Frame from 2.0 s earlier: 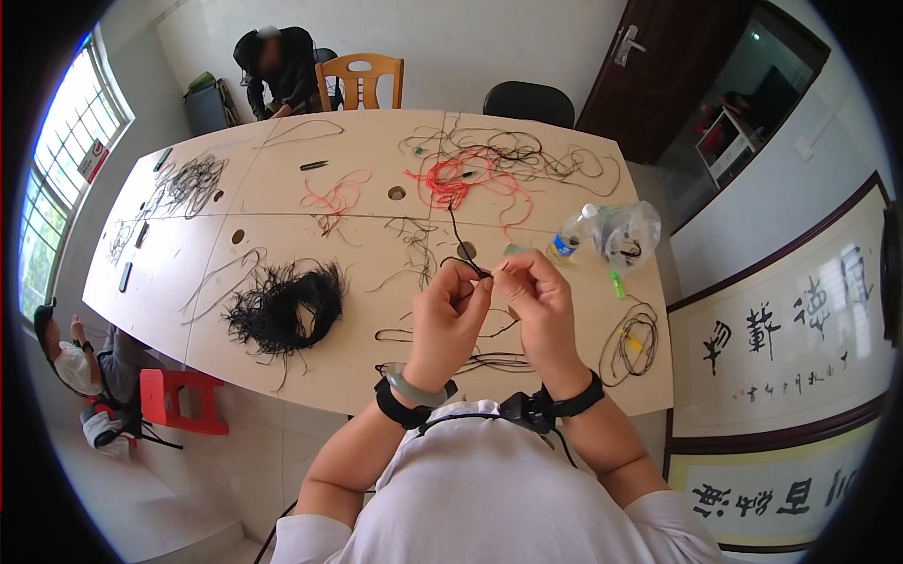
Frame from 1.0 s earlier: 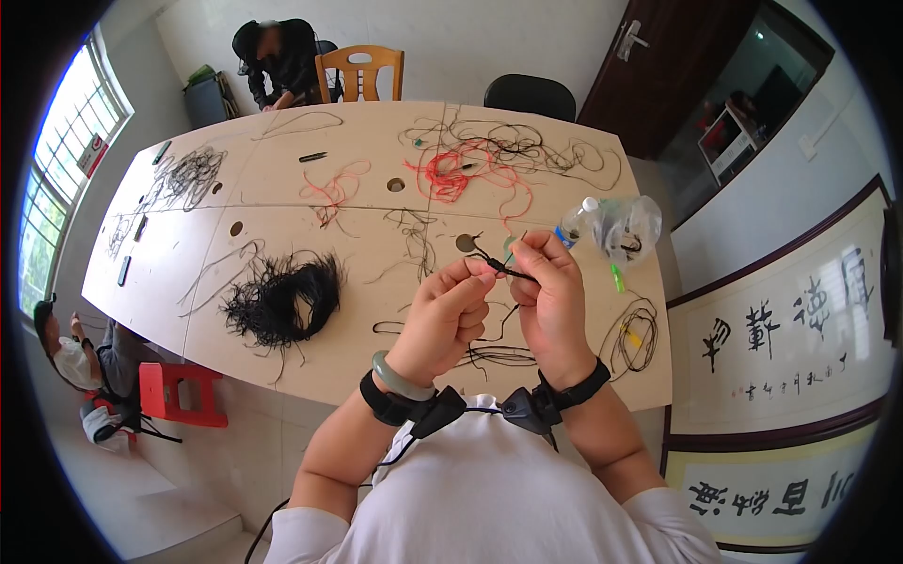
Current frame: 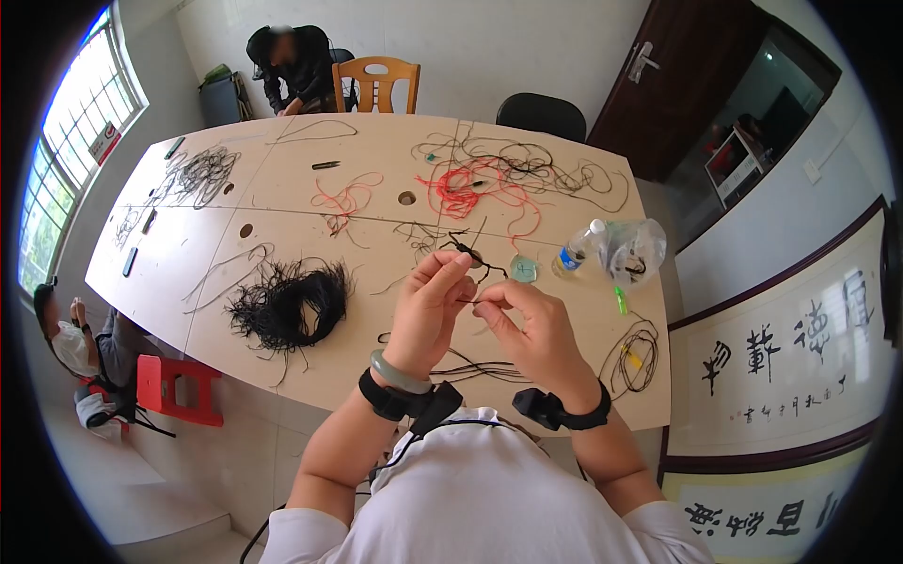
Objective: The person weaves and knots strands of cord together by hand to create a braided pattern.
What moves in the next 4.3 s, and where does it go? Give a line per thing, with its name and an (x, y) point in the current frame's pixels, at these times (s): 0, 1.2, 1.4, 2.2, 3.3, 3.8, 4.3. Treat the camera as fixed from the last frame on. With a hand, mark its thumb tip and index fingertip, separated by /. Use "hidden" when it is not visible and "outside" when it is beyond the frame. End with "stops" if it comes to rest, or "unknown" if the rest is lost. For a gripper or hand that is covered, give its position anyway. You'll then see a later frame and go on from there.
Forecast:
black braided cord: (467, 254) (503, 305) (505, 301) (501, 296) (486, 295) (480, 291) (514, 302)
left hand: (461, 258)/(465, 260) (493, 316)/(493, 317) (498, 308)/(503, 310) (498, 311)/(492, 304) (472, 293)/(467, 296) (461, 281)/(457, 283) (483, 295)/(483, 296)
right hand: (482, 310)/(485, 303) (515, 321)/(521, 313) (514, 316)/(517, 309) (506, 316)/(509, 305) (522, 315)/(523, 310) (537, 312)/(535, 320) (526, 286)/(526, 296)

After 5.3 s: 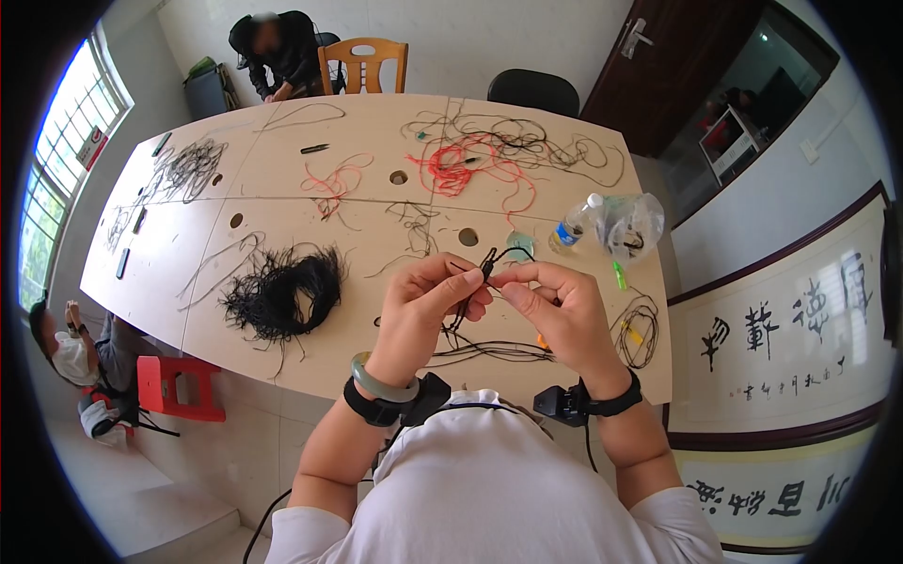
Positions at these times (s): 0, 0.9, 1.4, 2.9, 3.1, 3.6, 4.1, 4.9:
black braided cord: (485, 269) (495, 277) (513, 286) (501, 319) (500, 317) (503, 318) (502, 312) (510, 313)
left hand: (470, 270)/(481, 280) (485, 287)/(496, 279) (462, 295)/(463, 288) (495, 331)/(505, 318) (493, 327)/(505, 316) stops
right hand: (508, 286)/(501, 284) (504, 300)/(509, 285) (531, 281)/(532, 284) (519, 305)/(518, 313) (521, 300)/(518, 311) (518, 298)/(518, 305) (513, 294)/(516, 299) (532, 289)/(533, 296)

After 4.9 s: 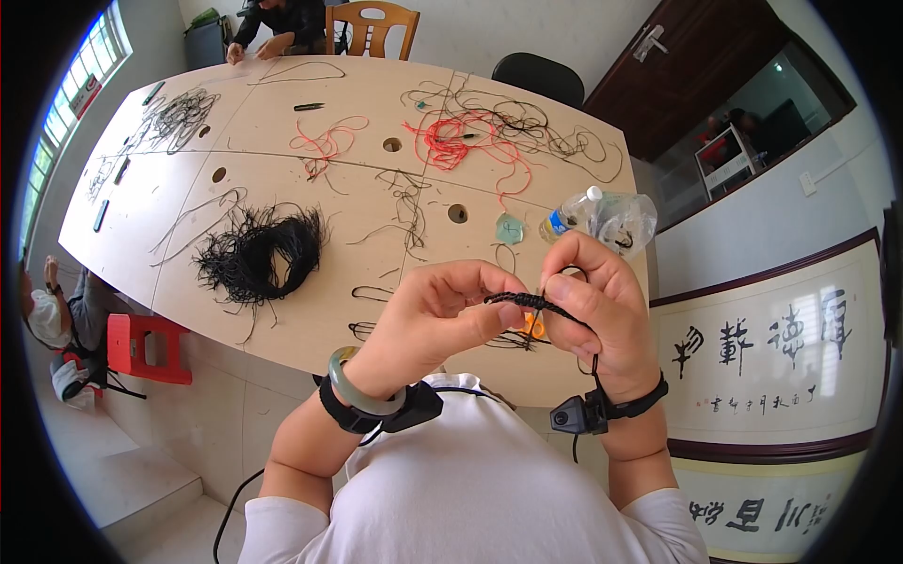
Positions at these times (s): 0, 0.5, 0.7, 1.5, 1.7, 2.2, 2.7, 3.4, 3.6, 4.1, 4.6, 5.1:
black braided cord: (528, 300) (526, 297) (523, 300) (517, 306) (514, 310) (512, 308) (498, 264) (471, 246) (470, 244) (477, 248) (480, 254) (473, 262)
left hand: (512, 311)/(523, 298) (511, 312)/(520, 297) (509, 311)/(519, 296) (501, 312)/(512, 301) (501, 313)/(511, 304) (503, 313)/(509, 304) (497, 284)/(503, 289) (475, 263)/(462, 255) (477, 258)/(460, 258) (477, 259)/(471, 263) (466, 253)/(479, 259) (474, 276)/(473, 263)

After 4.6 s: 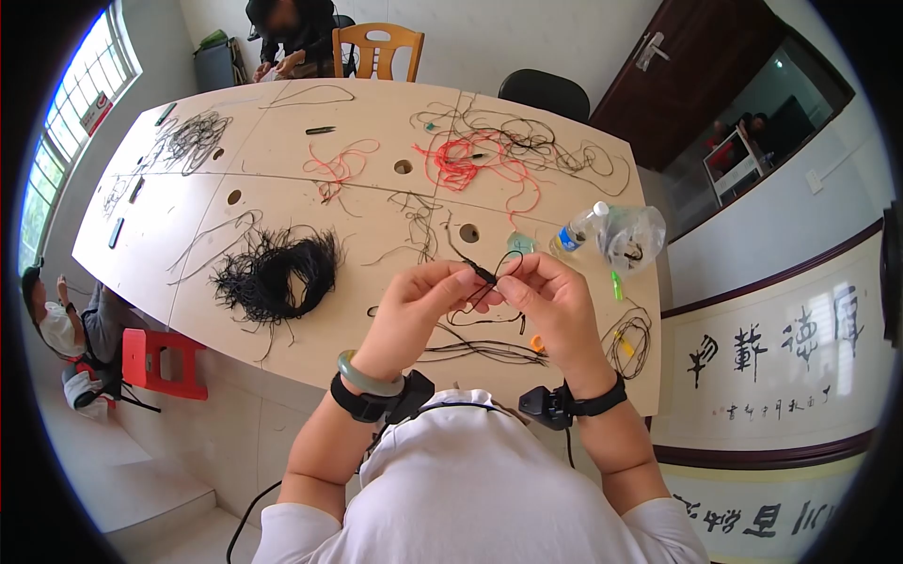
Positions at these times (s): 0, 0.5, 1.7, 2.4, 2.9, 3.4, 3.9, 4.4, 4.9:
black braided cord: (485, 276) (479, 284) (472, 287) (492, 277) (490, 285) (488, 295) (491, 282) (484, 272) (496, 270)
left hand: (471, 276)/(484, 281) (480, 297)/(479, 285) (477, 295)/(476, 297) (484, 295)/(491, 293) (490, 311)/(494, 302) (486, 302)/(486, 311) (483, 296)/(490, 295) (473, 279)/(478, 284) (473, 284)/(482, 288)
right hand: (505, 282)/(501, 277) (501, 291)/(497, 284) (498, 297)/(497, 291) (513, 268)/(511, 267) (508, 274)/(507, 275) (500, 287)/(500, 294) (507, 274)/(505, 284) (500, 275)/(498, 281) (517, 261)/(511, 270)

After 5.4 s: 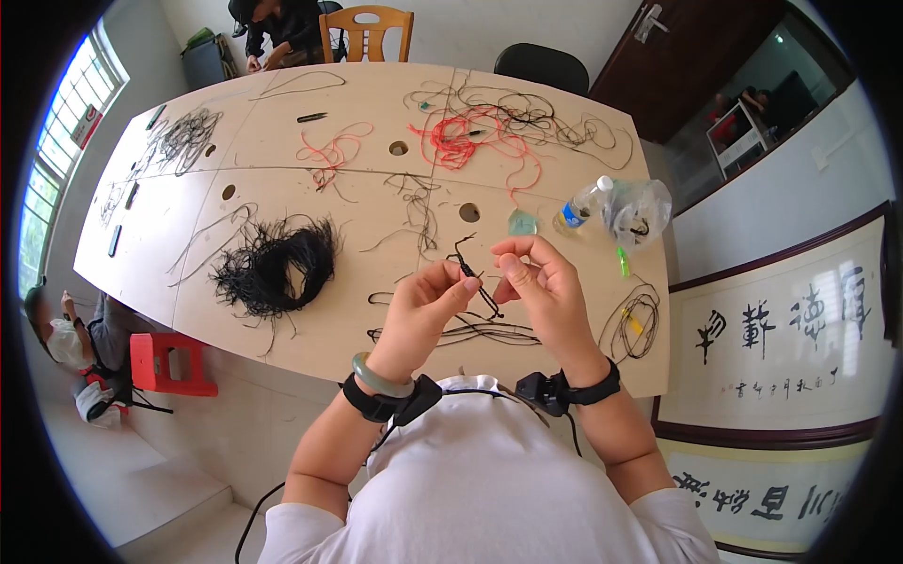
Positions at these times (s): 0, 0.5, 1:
black braided cord: (468, 272) (419, 247) (404, 242)
left hand: (474, 281)/(473, 285) (417, 255)/(419, 260) (400, 249)/(405, 252)
right hand: (502, 264)/(497, 262) (600, 441)/(614, 450) (548, 304)/(554, 303)

